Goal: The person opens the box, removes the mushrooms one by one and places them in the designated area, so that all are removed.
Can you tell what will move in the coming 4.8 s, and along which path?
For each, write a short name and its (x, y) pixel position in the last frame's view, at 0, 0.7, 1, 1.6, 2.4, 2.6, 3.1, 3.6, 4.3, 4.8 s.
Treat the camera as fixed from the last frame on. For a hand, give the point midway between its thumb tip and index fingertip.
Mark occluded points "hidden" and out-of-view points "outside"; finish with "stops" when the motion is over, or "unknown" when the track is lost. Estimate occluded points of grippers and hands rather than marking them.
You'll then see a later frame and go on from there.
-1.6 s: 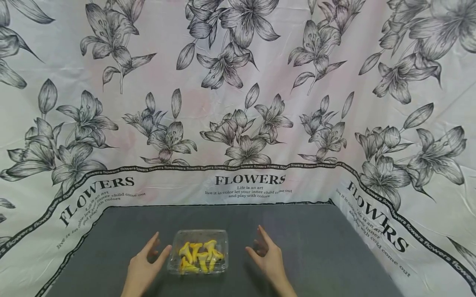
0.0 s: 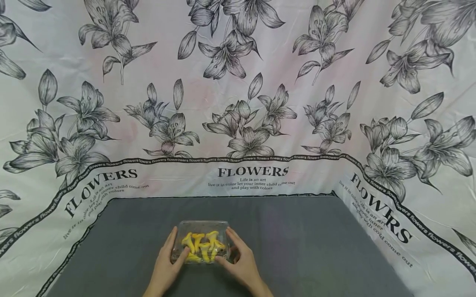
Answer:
left hand: (188, 234) (191, 241) (191, 241) (190, 241) (189, 240) (189, 240) (188, 239) (187, 238) (191, 242) (193, 244)

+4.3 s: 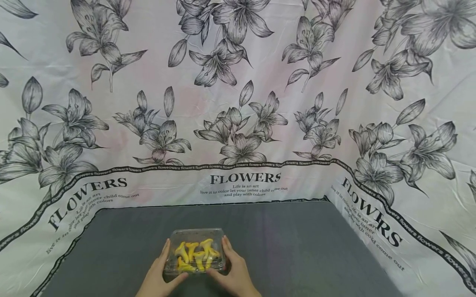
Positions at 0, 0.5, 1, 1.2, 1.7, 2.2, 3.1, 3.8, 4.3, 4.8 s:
right hand: (220, 251) (218, 249) (219, 248) (219, 248) (221, 248) (226, 245) (227, 254) stops

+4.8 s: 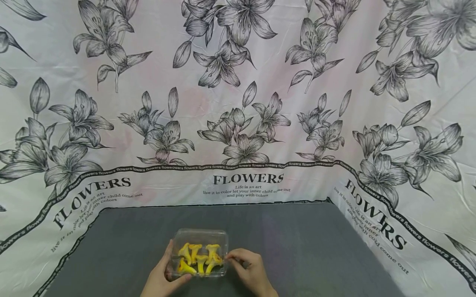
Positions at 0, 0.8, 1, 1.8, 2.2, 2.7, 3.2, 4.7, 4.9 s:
right hand: (231, 256) (234, 239) (232, 233) (231, 209) (229, 215) (227, 222) (226, 225) (233, 223) (232, 228)

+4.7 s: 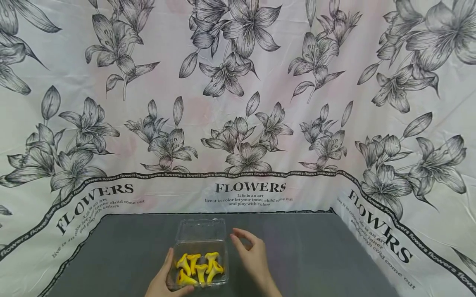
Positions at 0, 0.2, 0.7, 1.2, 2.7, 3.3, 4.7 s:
yellow chanterelle mushroom: (211, 260) (211, 260) (211, 260) (211, 260) (210, 260) (210, 260) (219, 241)
right hand: (235, 230) (233, 236) (221, 243) (217, 249) (217, 253) (217, 253) (227, 235)

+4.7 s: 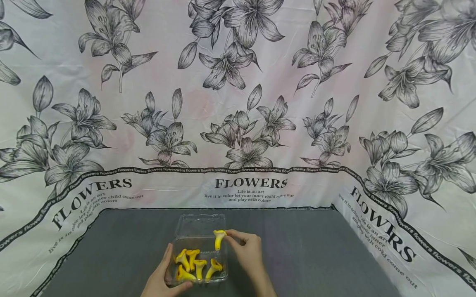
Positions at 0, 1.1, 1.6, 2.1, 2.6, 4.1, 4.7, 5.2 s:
yellow chanterelle mushroom: (219, 238) (243, 238) (239, 248) stops
right hand: (227, 232) (251, 233) (246, 240) (245, 243) (246, 244) (226, 241) (217, 258) (216, 262)

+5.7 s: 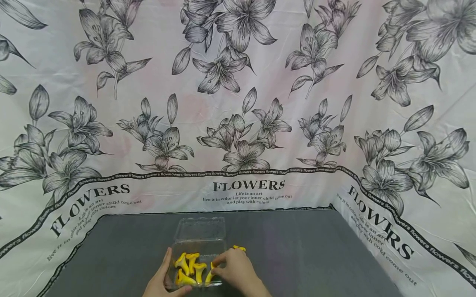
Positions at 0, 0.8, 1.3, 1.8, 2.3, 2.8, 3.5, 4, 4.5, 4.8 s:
yellow chanterelle mushroom: (211, 272) (212, 271) (213, 265) (216, 257) (229, 242) (249, 231) (256, 234) (251, 250) stops
right hand: (215, 267) (217, 263) (218, 258) (222, 249) (236, 235) (256, 225) (264, 228) (257, 244) (255, 250) (255, 249)

